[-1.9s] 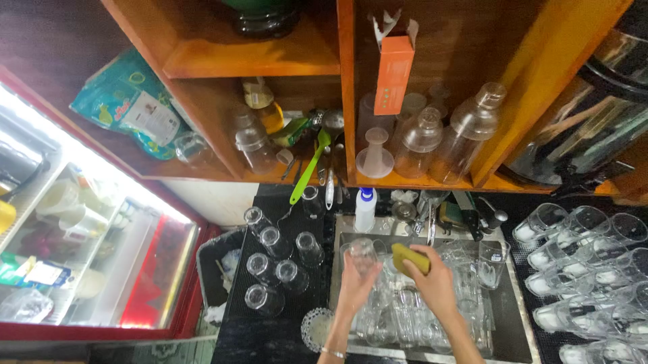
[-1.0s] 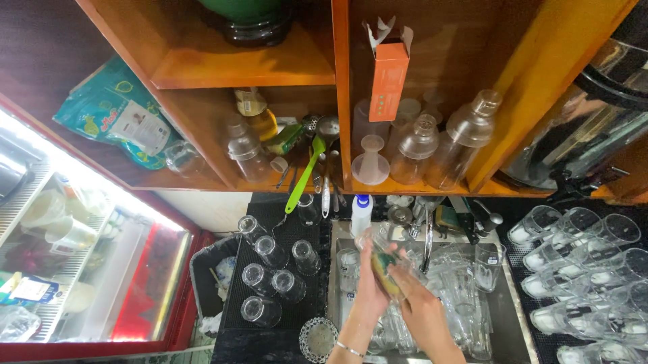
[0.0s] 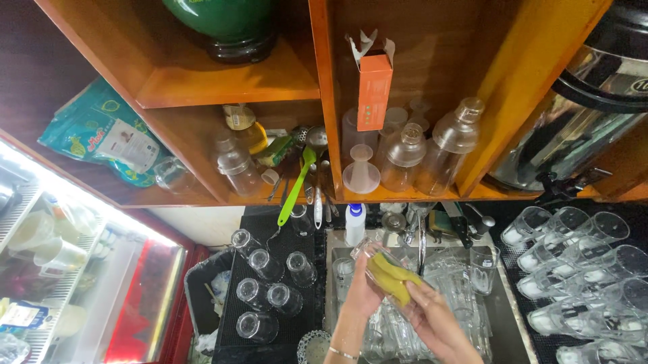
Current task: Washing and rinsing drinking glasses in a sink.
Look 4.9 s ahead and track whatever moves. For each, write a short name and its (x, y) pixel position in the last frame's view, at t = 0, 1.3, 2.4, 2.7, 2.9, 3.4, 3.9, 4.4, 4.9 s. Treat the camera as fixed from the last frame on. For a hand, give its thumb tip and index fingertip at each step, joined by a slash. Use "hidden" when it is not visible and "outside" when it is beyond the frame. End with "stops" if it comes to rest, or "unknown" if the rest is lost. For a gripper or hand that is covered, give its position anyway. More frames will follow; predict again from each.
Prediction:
yellow and green sponge: (392, 278) (374, 274) (334, 262) (350, 271) (362, 275) (362, 272) (379, 278) (399, 292) (399, 241)
tall clear drinking glass: (376, 262) (357, 260) (255, 257) (261, 230) (272, 226) (279, 226) stops
left hand: (361, 255)/(380, 245) (343, 267)/(368, 248) (238, 258)/(221, 259) (247, 226)/(225, 228) (264, 217)/(243, 215) (287, 225)/(272, 213) (269, 239)/(272, 233) (344, 270)/(350, 265) (323, 305)/(329, 298)
right hand: (411, 284)/(398, 275) (388, 286)/(381, 278) (346, 259)/(339, 260) (361, 267)/(354, 269) (371, 272)/(367, 272) (371, 269)/(368, 271) (380, 275)/(369, 264) (422, 260)/(399, 285) (413, 223)/(402, 248)

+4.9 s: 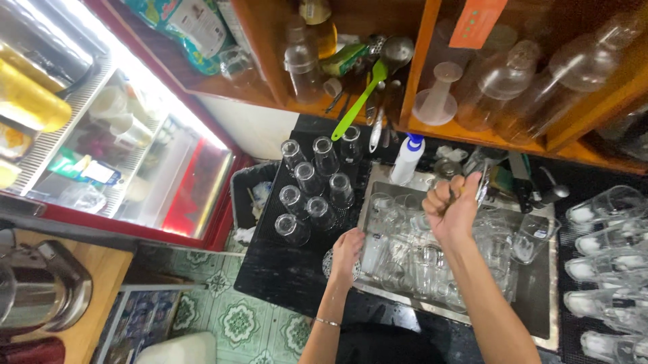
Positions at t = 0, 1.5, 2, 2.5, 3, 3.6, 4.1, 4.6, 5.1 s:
yellow and green sponge: (455, 189) (441, 172) stops
small clear drinking glass: hidden hidden hidden hidden hidden (401, 208) (416, 216) (434, 226) (443, 231)
left hand: (352, 233)/(359, 229) (328, 258)/(326, 247) (362, 246)/(365, 240) (445, 266)/(441, 268) (422, 262)/(419, 255) (414, 216)/(389, 204) (409, 214)/(382, 206) (441, 232)/(420, 217) (441, 207)/(439, 213)
right hand: (481, 173)/(458, 196) (430, 187)/(431, 192) (434, 225)/(400, 208) (490, 248)/(449, 232) (471, 200)/(463, 195) (473, 201)/(470, 190) (459, 210)/(457, 202) (455, 193)/(453, 189) (449, 185)/(450, 184)

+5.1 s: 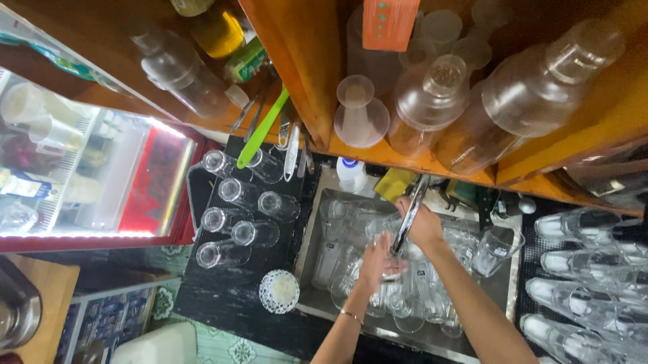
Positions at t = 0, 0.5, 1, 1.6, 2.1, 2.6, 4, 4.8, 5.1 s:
small clear drinking glass: (389, 261) (394, 252) (394, 251) (389, 257) (379, 259) (383, 258) (377, 286) (291, 190) (285, 176)
left hand: (387, 235)/(389, 238) (377, 229)/(399, 226) (409, 257)/(397, 240) (407, 266)/(391, 243) (385, 284)/(374, 251) (353, 265)/(362, 260) (364, 274)/(361, 262) (323, 266)/(332, 272) (318, 241)/(328, 237)
right hand: (399, 207)/(401, 205) (390, 202)/(396, 205) (389, 203)/(396, 208) (401, 231)/(405, 213) (384, 246)/(378, 247) (395, 243)/(371, 249) (380, 267)/(368, 279) (279, 199)/(298, 185) (261, 179)/(283, 163)

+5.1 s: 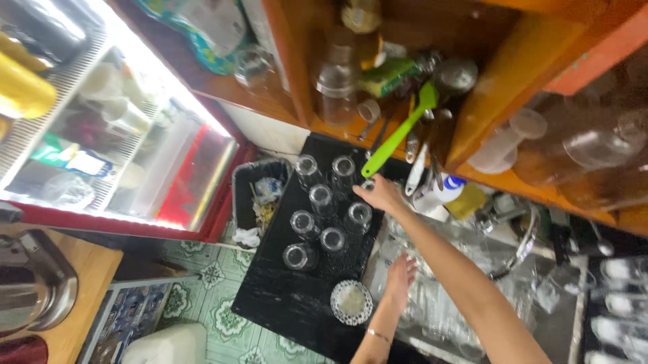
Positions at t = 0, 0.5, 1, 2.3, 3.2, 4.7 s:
tall clear drinking glass: hidden hidden (457, 266) (446, 287) (499, 293) (469, 285)
left hand: (403, 257)/(407, 255) (404, 254)/(414, 258) (422, 270)/(427, 271) (424, 282)/(427, 287) (468, 283)/(475, 271) (479, 310)/(447, 285)
right hand: (353, 189)/(371, 176) (445, 258)/(449, 248) (470, 261)/(474, 264) (472, 272)/(461, 268) (545, 298)/(514, 281) (481, 272)/(478, 269)

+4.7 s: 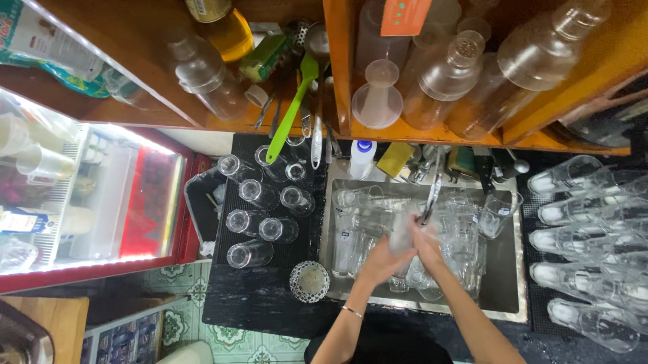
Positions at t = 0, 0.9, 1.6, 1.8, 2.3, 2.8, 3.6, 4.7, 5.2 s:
tall clear drinking glass: (404, 231) (407, 244) (403, 248) (402, 255) (409, 272) (398, 267) (335, 257) (291, 266) (291, 266)
round white lattice dish: (309, 281) (309, 281) (309, 281) (309, 281) (309, 281) (309, 281) (311, 277) (274, 295) (274, 295)
left hand: (413, 250)/(386, 236) (406, 222)/(418, 238) (389, 224)/(412, 245) (385, 236)/(410, 250) (386, 261)/(415, 264) (357, 298)/(339, 274) (318, 311)/(280, 280) (273, 308)/(251, 293) (368, 273)/(360, 275)
right hand: (411, 215)/(411, 213) (394, 169)/(396, 176) (419, 196)/(419, 187) (417, 245)/(420, 230) (406, 310)/(408, 280) (388, 305)/(402, 274) (317, 291)/(335, 263) (291, 291)/(300, 256) (414, 266)/(418, 253)

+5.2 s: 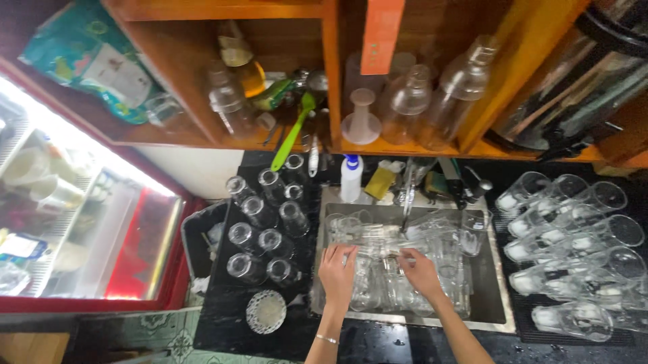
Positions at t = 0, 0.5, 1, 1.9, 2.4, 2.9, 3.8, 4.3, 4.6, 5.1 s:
clear glass with blue label: hidden (441, 226) (421, 230) (389, 246) (383, 242) (388, 237) (371, 242) (372, 240) (392, 243) (375, 239)
left hand: (359, 250)/(352, 252) (392, 224)/(394, 227) (389, 233)/(390, 241) (376, 236)/(390, 235) (367, 236)/(381, 235) (369, 230)/(382, 228) (355, 234)/(366, 235) (356, 229)/(370, 232) (372, 235)/(394, 238) (350, 250)/(364, 247)
right hand: (398, 261)/(401, 252) (442, 215)/(456, 205) (431, 225)/(432, 225) (404, 199)/(400, 196) (386, 187)/(394, 205) (408, 225)/(404, 219) (393, 239)/(388, 236) (396, 243)/(392, 239) (407, 234)/(402, 224) (394, 232)/(386, 236)

